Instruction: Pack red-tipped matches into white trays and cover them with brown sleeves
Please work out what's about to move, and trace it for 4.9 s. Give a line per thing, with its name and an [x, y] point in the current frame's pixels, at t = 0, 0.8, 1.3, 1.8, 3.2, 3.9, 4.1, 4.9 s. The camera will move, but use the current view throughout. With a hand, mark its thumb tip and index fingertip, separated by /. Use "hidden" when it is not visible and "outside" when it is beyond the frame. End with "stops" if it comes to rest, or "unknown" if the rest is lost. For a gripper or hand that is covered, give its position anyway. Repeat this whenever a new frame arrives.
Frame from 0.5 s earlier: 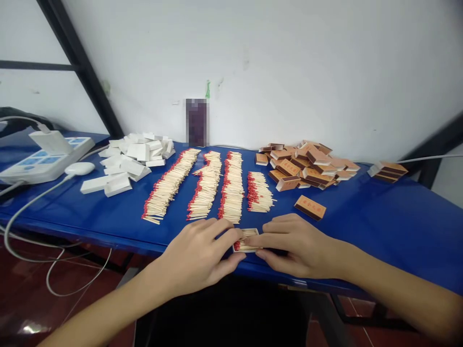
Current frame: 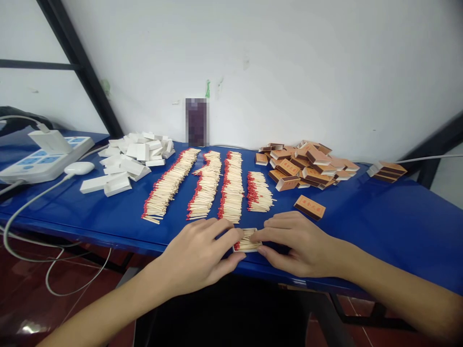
right hand: [260, 247]/[253, 246] [262, 248]/[252, 251] [261, 247]/[257, 255] [261, 259]/[239, 241] [259, 252]/[253, 252] [257, 245]/[266, 252] [258, 248]/[263, 256] [262, 253]/[257, 259]

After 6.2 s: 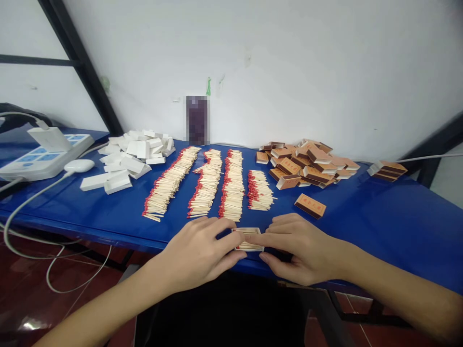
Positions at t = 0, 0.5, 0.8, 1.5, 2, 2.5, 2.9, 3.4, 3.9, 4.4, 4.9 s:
right hand: [263, 253]/[240, 243] [266, 223]/[261, 229] [265, 209]/[263, 209] [265, 208]/[266, 212] [266, 211]/[267, 214] [265, 212]/[259, 208] [268, 215]/[263, 215] [267, 216]/[261, 218] stops

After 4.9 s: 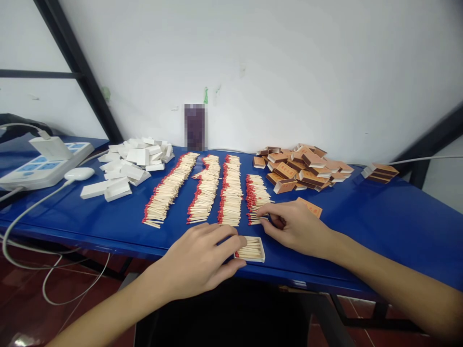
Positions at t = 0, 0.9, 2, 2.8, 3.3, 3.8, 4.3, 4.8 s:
small bunch of red-tipped matches: [258, 220] [257, 220] [260, 224] [261, 226] [262, 226] [261, 223] [264, 219] [252, 239]
left hand: [243, 261]/[244, 248] [242, 262]/[243, 250] [243, 261]/[243, 250] [243, 262]/[247, 243] [242, 261]/[253, 235] [242, 259]/[253, 234] [243, 260]/[252, 232] [244, 261]/[252, 230]
right hand: [263, 219]/[257, 222] [265, 222]/[257, 221] [265, 225]/[264, 224] [265, 228]/[268, 230] [267, 229]/[272, 234] [266, 225]/[274, 230] [264, 221]/[271, 225] [257, 250]/[264, 252]

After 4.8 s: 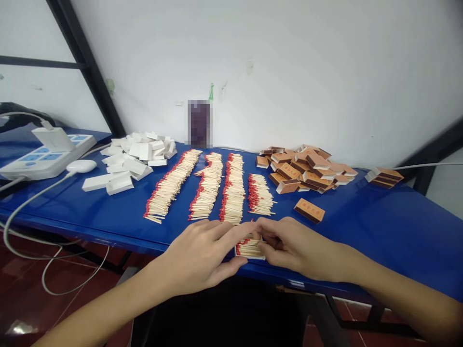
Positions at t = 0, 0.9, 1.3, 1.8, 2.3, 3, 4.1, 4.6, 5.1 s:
left hand: [245, 259]/[254, 228] [245, 256]/[247, 240] [245, 257]/[250, 235] [234, 256]/[249, 240] [242, 253]/[244, 244] [243, 255]/[244, 242] [243, 254]/[241, 240] [243, 253]/[242, 238] [242, 252]/[241, 244]
right hand: [258, 249]/[266, 251] [260, 225]/[247, 223] [260, 224]/[258, 229] [263, 227]/[251, 226] [265, 220]/[255, 217] [266, 227]/[262, 229] [254, 243]/[254, 244] [259, 239]/[255, 242] [255, 236]/[260, 241]

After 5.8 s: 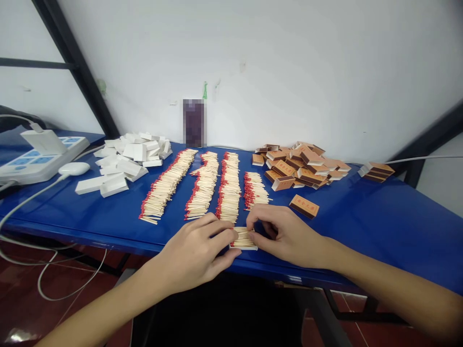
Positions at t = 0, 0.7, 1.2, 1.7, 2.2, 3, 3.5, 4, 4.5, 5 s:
white tray of matches: [244, 238] [244, 239] [245, 239] [245, 240] [244, 240] [243, 240] [241, 250] hidden hidden hidden
brown matchbox sleeve: [304, 207] [304, 207] [304, 207] [304, 207] [304, 207] [268, 248] [263, 255] [240, 259] [385, 140] [385, 157]
left hand: [238, 250]/[237, 244] [237, 249]/[237, 244] [238, 249]/[238, 237] [236, 249]/[236, 244] [237, 249]/[244, 232] [239, 251]/[246, 231] [236, 261]/[245, 233] [241, 290]/[219, 261] [241, 266]/[232, 248] [238, 261]/[236, 240]
right hand: [251, 234]/[253, 237] [251, 233]/[252, 238] [252, 232]/[250, 229] [253, 231]/[249, 230] [321, 214]/[318, 204] [285, 253]/[279, 248] [283, 260]/[271, 258] [261, 261]/[244, 265] [392, 141]/[387, 128] [379, 158]/[371, 161]

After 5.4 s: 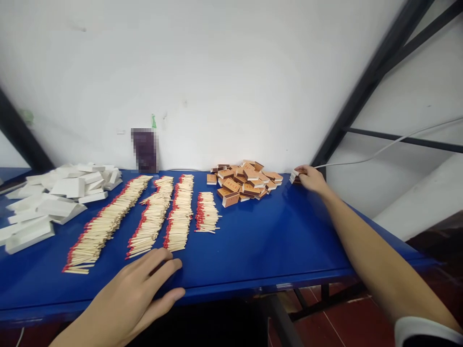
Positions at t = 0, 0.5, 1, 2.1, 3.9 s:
left hand: [181, 289]/[183, 269] [181, 288]/[183, 269] [179, 284]/[181, 270] [178, 280]/[183, 272] unknown
right hand: [294, 173]/[295, 171] [295, 174]/[296, 168] [293, 177]/[295, 170] [295, 175]/[296, 170] [230, 206]/[216, 204]

